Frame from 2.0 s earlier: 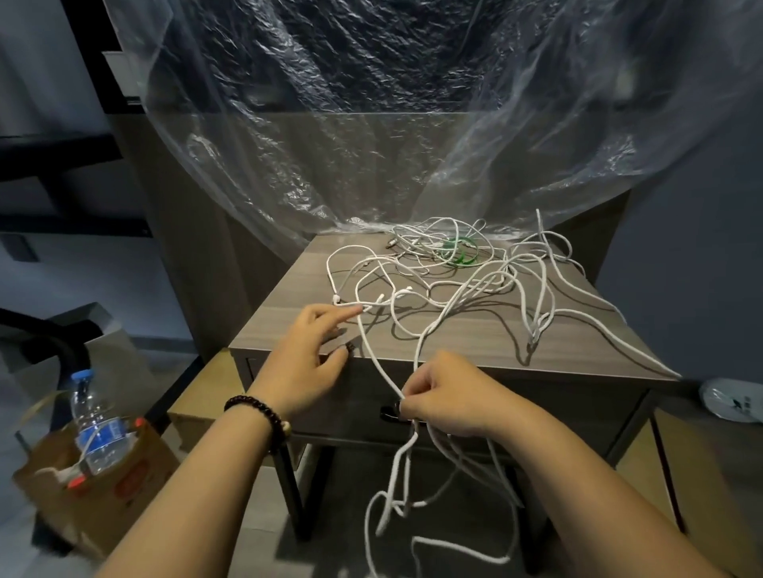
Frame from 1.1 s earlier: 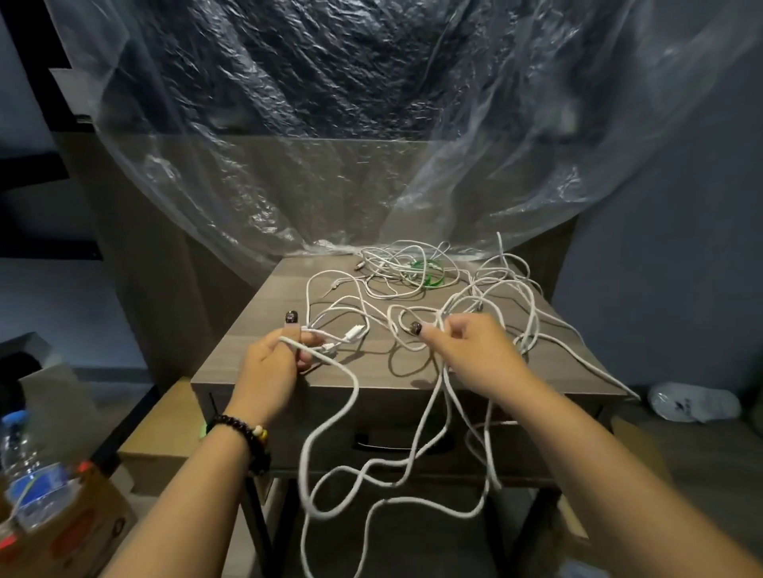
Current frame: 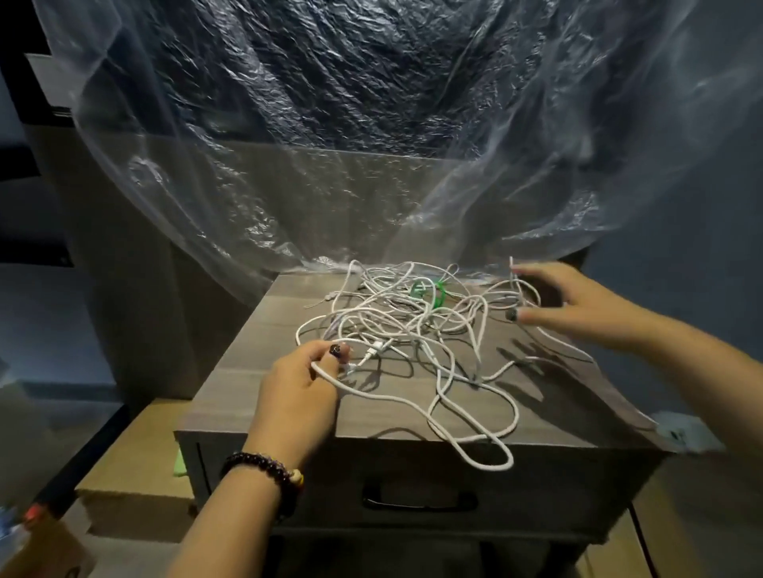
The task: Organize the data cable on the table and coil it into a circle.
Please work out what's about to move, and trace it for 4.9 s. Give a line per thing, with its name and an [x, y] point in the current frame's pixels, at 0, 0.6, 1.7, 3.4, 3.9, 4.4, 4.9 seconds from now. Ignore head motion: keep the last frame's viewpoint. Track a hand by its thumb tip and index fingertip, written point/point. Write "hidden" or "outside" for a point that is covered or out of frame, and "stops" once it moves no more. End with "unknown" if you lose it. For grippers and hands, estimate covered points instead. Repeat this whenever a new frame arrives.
long white data cable: [411, 399] [441, 385] [397, 347] [439, 483] [408, 517] [379, 537] [381, 564]
left hand: [332, 351]/[355, 355] [332, 345]/[337, 338] [337, 328]/[359, 344] [383, 384]/[408, 407] [354, 404]/[372, 399] [304, 412]/[327, 414] [335, 444]/[384, 453]
right hand: [507, 317]/[501, 268] [498, 342]/[483, 331] [415, 344]/[404, 318] [447, 485]/[454, 520] [436, 524]/[436, 557] [436, 549]/[419, 569] [463, 507]/[457, 507]

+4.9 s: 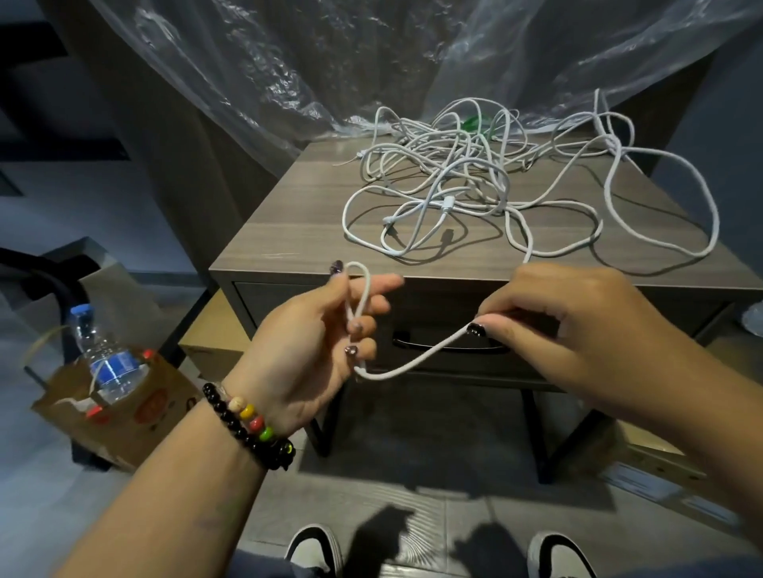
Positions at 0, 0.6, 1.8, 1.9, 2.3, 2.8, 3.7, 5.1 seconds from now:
long white data cable: [393, 373] [432, 360] [384, 243] [371, 240] [336, 260] [388, 288] [336, 310] [410, 279]
tangled bunch of white cables: [435, 161] [435, 161] [435, 161] [435, 161] [435, 161] [435, 161] [417, 139] [428, 152]
left hand: [351, 275]/[401, 284] [448, 348]/[459, 364] [329, 240]/[329, 279] [316, 238]/[322, 267] [314, 245]/[344, 251] [325, 235]/[353, 251] [314, 251]/[319, 276] [356, 250]/[449, 270]
right hand: [477, 322]/[473, 328] [460, 322]/[456, 322] [468, 276]/[456, 269] [465, 266]/[451, 258] [401, 288]/[389, 272] [515, 229]/[534, 255] [387, 163]/[456, 163] [464, 364]/[444, 359]

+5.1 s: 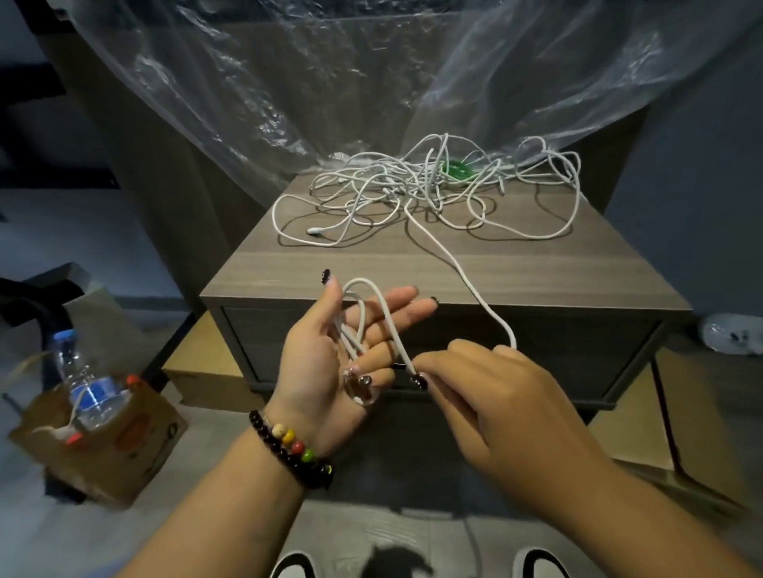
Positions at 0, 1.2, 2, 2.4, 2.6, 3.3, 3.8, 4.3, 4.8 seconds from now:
long white data cable: [381, 304] [343, 391] [422, 366] [397, 332] [397, 337] [387, 289] [363, 308] [306, 319] [320, 380]
left hand: [335, 280]/[415, 296] [348, 296]/[352, 338] [415, 310]/[430, 369] [420, 327]/[428, 380] [414, 337]/[414, 383] [378, 293]/[391, 325] [380, 305]/[401, 326] [267, 274]/[296, 284] [307, 258]/[307, 295]
right hand: [428, 378]/[413, 374] [439, 362]/[444, 373] [472, 324]/[478, 322] [465, 298]/[474, 296] [459, 298]/[470, 298] [439, 347]/[425, 342] [407, 381]/[398, 370] [395, 390]/[369, 382] [384, 433]/[349, 420]

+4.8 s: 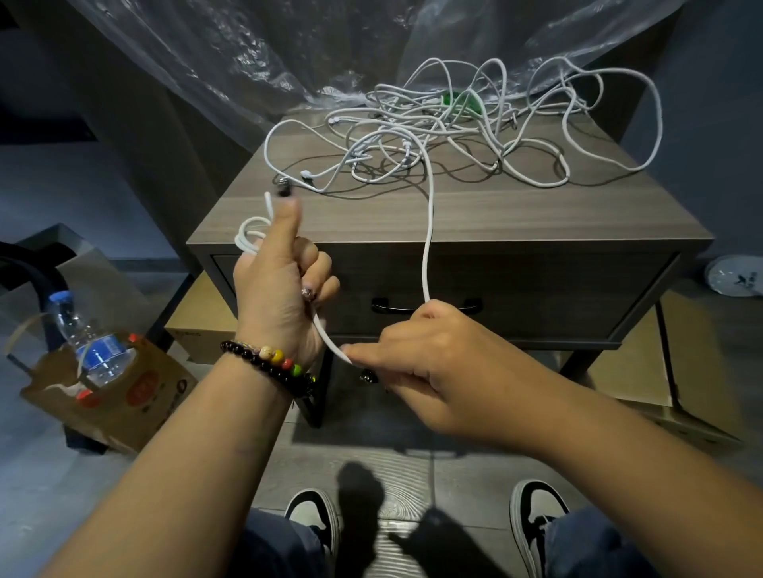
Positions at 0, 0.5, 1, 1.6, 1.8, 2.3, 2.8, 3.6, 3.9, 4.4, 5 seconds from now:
long white data cable: [316, 322] [307, 308] [351, 304] [396, 290] [398, 280] [302, 232] [332, 240] [335, 276] [320, 278] [342, 240] [398, 281]
left hand: [294, 191]/[297, 233] [274, 207]/[285, 229] [358, 242]/[379, 282] [387, 235]/[425, 320] [390, 225]/[407, 309] [268, 191]/[319, 244] [372, 213]/[369, 265] [308, 221]/[351, 248] [292, 220]/[330, 240] [375, 263]/[374, 248] [428, 324]/[436, 313]
right hand: [385, 372]/[349, 362] [411, 313]/[411, 321] [419, 279]/[428, 281] [426, 281]/[453, 269] [441, 262]/[470, 263] [462, 242]/[444, 235] [439, 300]/[412, 273] [402, 337]/[383, 330] [388, 349]/[373, 351] [421, 298]/[402, 296] [444, 257]/[426, 249]

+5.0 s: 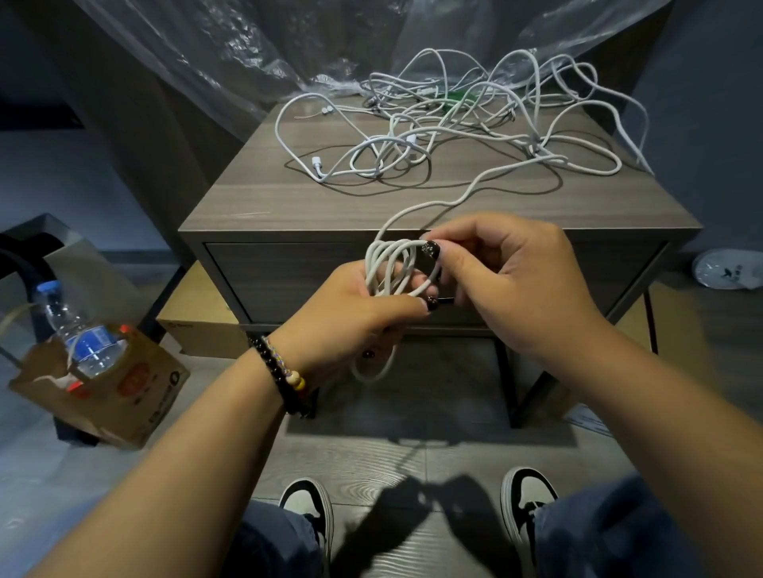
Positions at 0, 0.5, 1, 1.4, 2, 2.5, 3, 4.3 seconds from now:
long white data cable: [392, 267] [400, 285] [417, 290] [418, 286] [345, 285] [242, 247] [334, 307] [277, 240]
left hand: [422, 310]/[430, 299] [435, 314]/[434, 290] [447, 320]/[408, 222] [425, 310]/[396, 213] [347, 204]/[365, 219] [225, 174]/[235, 184] [369, 257]/[375, 280] [278, 190]/[296, 224]
right hand: [439, 243]/[420, 235] [425, 263]/[414, 246] [429, 261]/[426, 249] [430, 265]/[422, 260] [402, 293]/[388, 261] [423, 268]/[405, 288] [398, 320]/[398, 318] [456, 256]/[446, 270]

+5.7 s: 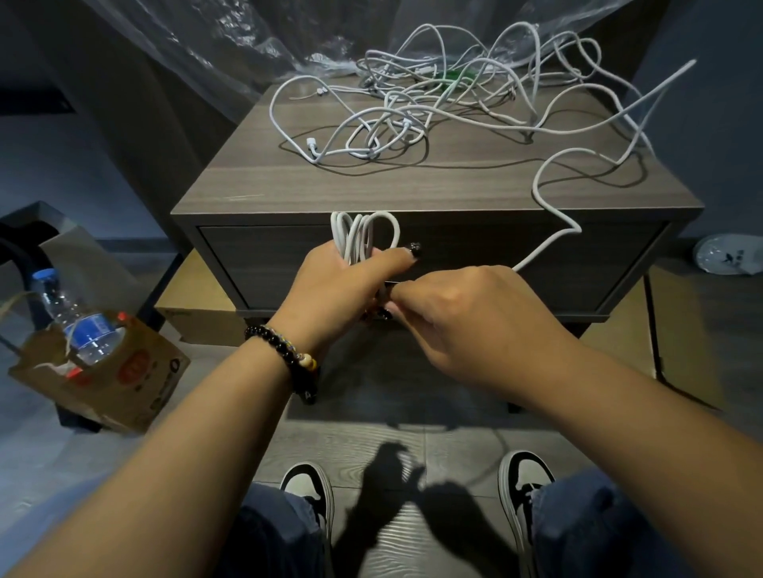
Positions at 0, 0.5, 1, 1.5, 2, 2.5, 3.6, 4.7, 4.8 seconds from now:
long white data cable: [360, 238] [336, 253] [299, 248] [316, 258] [359, 278] [373, 282] [388, 244] [366, 237] [373, 240]
left hand: [416, 252]/[401, 272] [319, 195]/[357, 207] [269, 181]/[324, 193] [306, 179]/[355, 208] [376, 230]/[394, 262] [396, 246]/[407, 274] [429, 244]/[427, 293] [413, 253]/[386, 274] [420, 250]/[396, 283]
right hand: [393, 304]/[408, 317] [383, 321]/[372, 315] [384, 315]/[375, 338] [402, 295]/[396, 307] [419, 267]/[416, 265] [430, 261]/[445, 262] [443, 237]/[456, 247] [459, 217]/[453, 236] [460, 216]/[453, 235]

